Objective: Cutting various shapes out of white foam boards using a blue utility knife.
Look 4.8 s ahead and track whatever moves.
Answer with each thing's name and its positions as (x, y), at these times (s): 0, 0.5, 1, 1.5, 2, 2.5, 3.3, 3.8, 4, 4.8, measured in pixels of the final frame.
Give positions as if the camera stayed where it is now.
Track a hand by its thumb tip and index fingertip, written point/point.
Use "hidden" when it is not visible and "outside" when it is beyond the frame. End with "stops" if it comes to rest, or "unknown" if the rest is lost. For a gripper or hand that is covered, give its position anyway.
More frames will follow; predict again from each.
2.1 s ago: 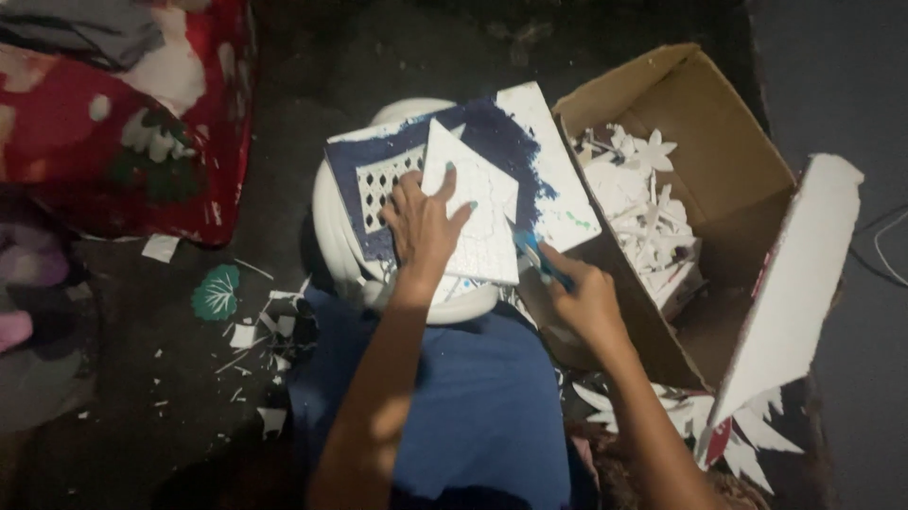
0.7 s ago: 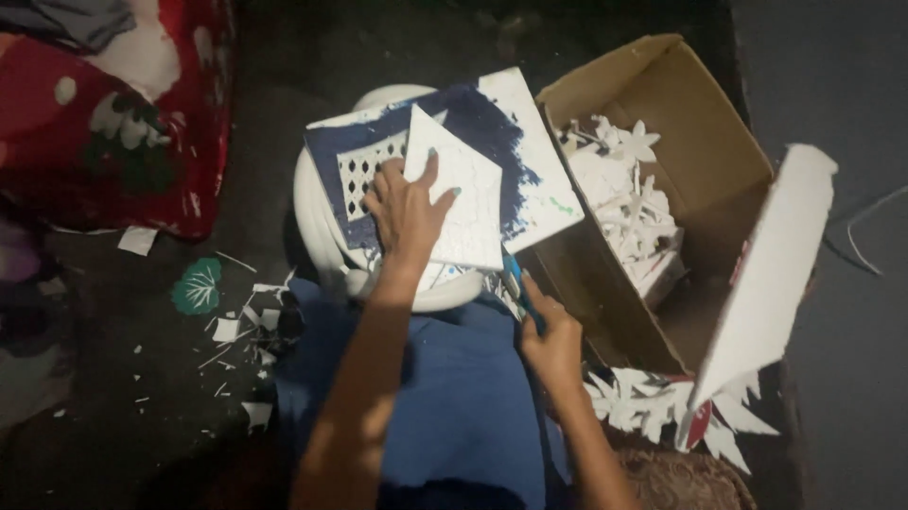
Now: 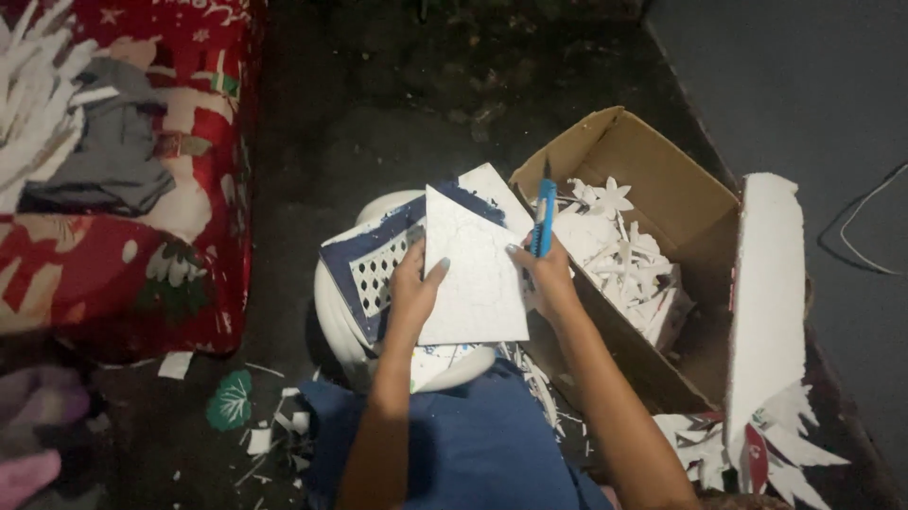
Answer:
blue utility knife: (545, 215) (539, 235) (545, 238) (536, 228) (504, 259) (476, 260) (462, 254) (464, 262) (466, 271) (472, 299)
white foam board with pencil outline: (471, 272) (475, 275) (479, 282) (456, 275) (448, 277) (440, 274) stops
left hand: (444, 262)/(427, 237) (447, 252)/(438, 236) (448, 255)/(439, 241) (424, 249)/(405, 229) (435, 265)/(402, 230) (437, 268)/(421, 237) stops
right hand: (509, 246)/(525, 241) (517, 249)/(525, 245) (526, 248)/(534, 244) (521, 257)/(527, 242) (508, 285)/(507, 247) (485, 285)/(482, 253) (462, 290)/(466, 258) (464, 302)/(467, 268) (468, 317)/(470, 280) (487, 356)/(480, 312)

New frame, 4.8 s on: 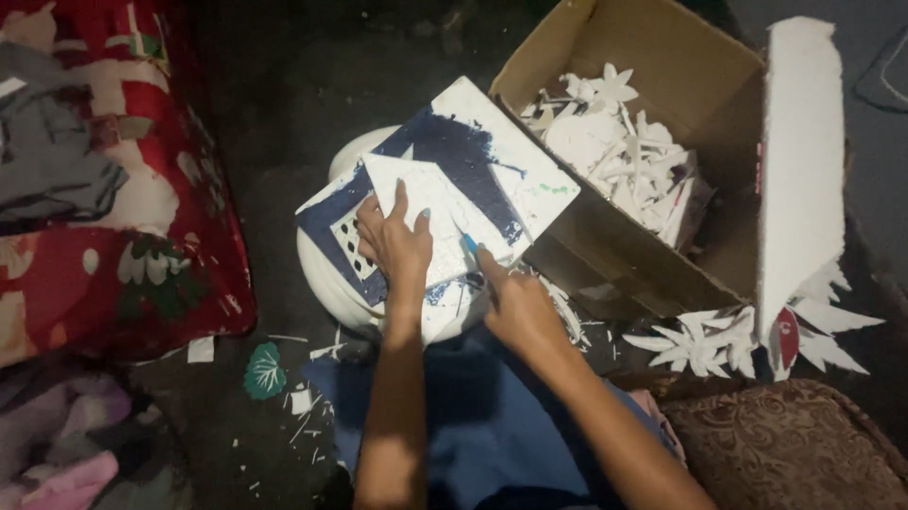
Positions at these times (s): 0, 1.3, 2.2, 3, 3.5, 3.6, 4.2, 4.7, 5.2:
blue utility knife: (470, 245) (494, 268) (513, 283) (500, 172) (466, 164) (471, 163) (471, 169) (463, 159) (473, 169)
white foam board with pencil outline: (433, 220) (433, 220) (433, 220) (440, 217) (429, 213) (433, 213) (437, 213) (412, 238) (428, 252)
tapered white foam piece: hidden hidden hidden hidden hidden hidden (497, 227) (475, 221) (424, 184)
left hand: (427, 211)/(402, 182) (423, 213)/(398, 182) (423, 210)/(398, 181) (415, 204)/(381, 177) (405, 199)/(384, 180) (429, 212)/(404, 186) (431, 210)/(418, 191) (399, 208)/(355, 174) (427, 202)/(410, 178)
right hand: (495, 303)/(481, 257) (531, 317)/(507, 285) (553, 338)/(527, 298) (531, 236)/(510, 181) (452, 209)/(454, 194) (459, 207)/(463, 194) (491, 204)/(482, 199) (477, 200)/(478, 186) (492, 201)/(485, 179)

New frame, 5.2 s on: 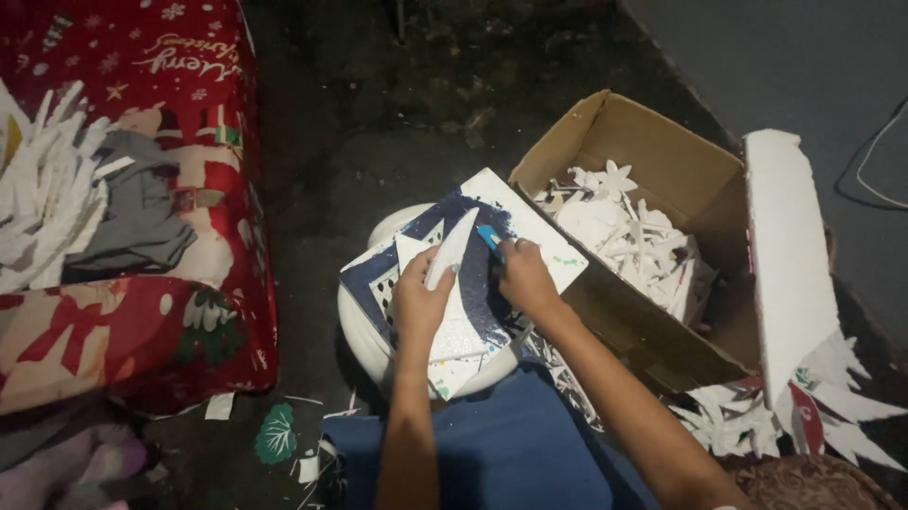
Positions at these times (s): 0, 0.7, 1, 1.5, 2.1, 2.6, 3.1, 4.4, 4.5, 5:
blue utility knife: (491, 241) (487, 250) (495, 249) (492, 301) (495, 298) (492, 288) (501, 293) (497, 290) (496, 293) (527, 281)
tapered white foam piece: (450, 252) (445, 269) (449, 268) (451, 271) (453, 271) (452, 270) (453, 272) (452, 273) (454, 274) (462, 263)
left hand: (452, 267)/(438, 246) (436, 280)/(427, 259) (442, 277)/(436, 261) (447, 278)/(444, 264) (447, 274)/(446, 264) (448, 275)/(447, 265) (448, 278)/(447, 266) (447, 280)/(449, 268) (449, 280)/(450, 267) (465, 272)/(453, 263)
right hand: (507, 269)/(500, 250) (502, 273)/(512, 249) (497, 266)/(515, 251) (503, 320)/(505, 302) (508, 317)/(508, 300) (503, 312)/(502, 292) (512, 313)/(513, 296) (511, 310)/(509, 302) (512, 315)/(511, 309) (521, 299)/(525, 287)

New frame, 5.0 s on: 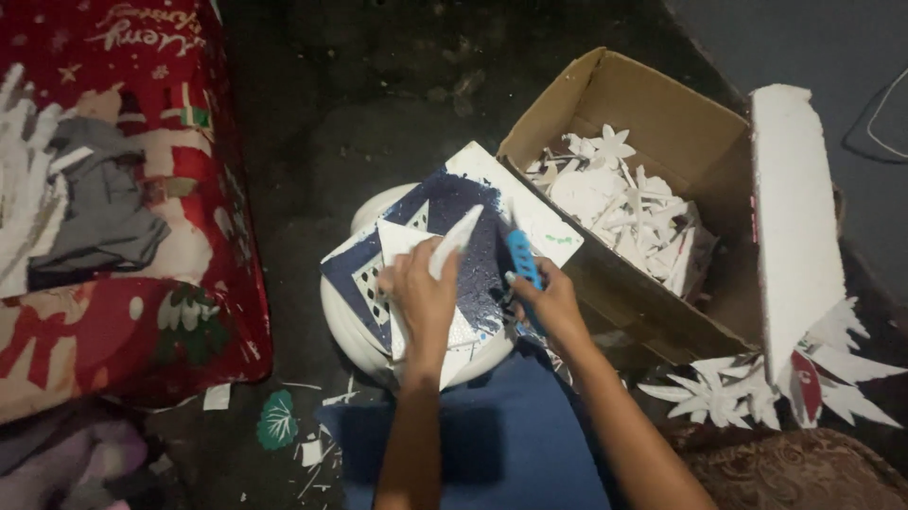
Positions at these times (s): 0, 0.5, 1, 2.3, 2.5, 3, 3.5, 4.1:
blue utility knife: (522, 261) (519, 262) (518, 266) (526, 260) (515, 250) (507, 294) (499, 300) (497, 302)
tapered white foam piece: (453, 245) (486, 288) (486, 295) (490, 278) (481, 251) (449, 256) stops
left hand: (456, 255)/(443, 245) (450, 241)/(461, 237) (449, 243)/(452, 243) (426, 245)/(425, 233) (481, 265)/(470, 256) (432, 266)/(441, 251) (439, 262)/(439, 256) (439, 262)/(438, 257)
right hand: (516, 280)/(520, 267) (500, 292)/(512, 268) (502, 302)/(510, 275) (502, 291)/(515, 268) (491, 271)/(505, 255) (508, 295)/(508, 265) (504, 303)/(500, 277) (501, 305)/(499, 280)

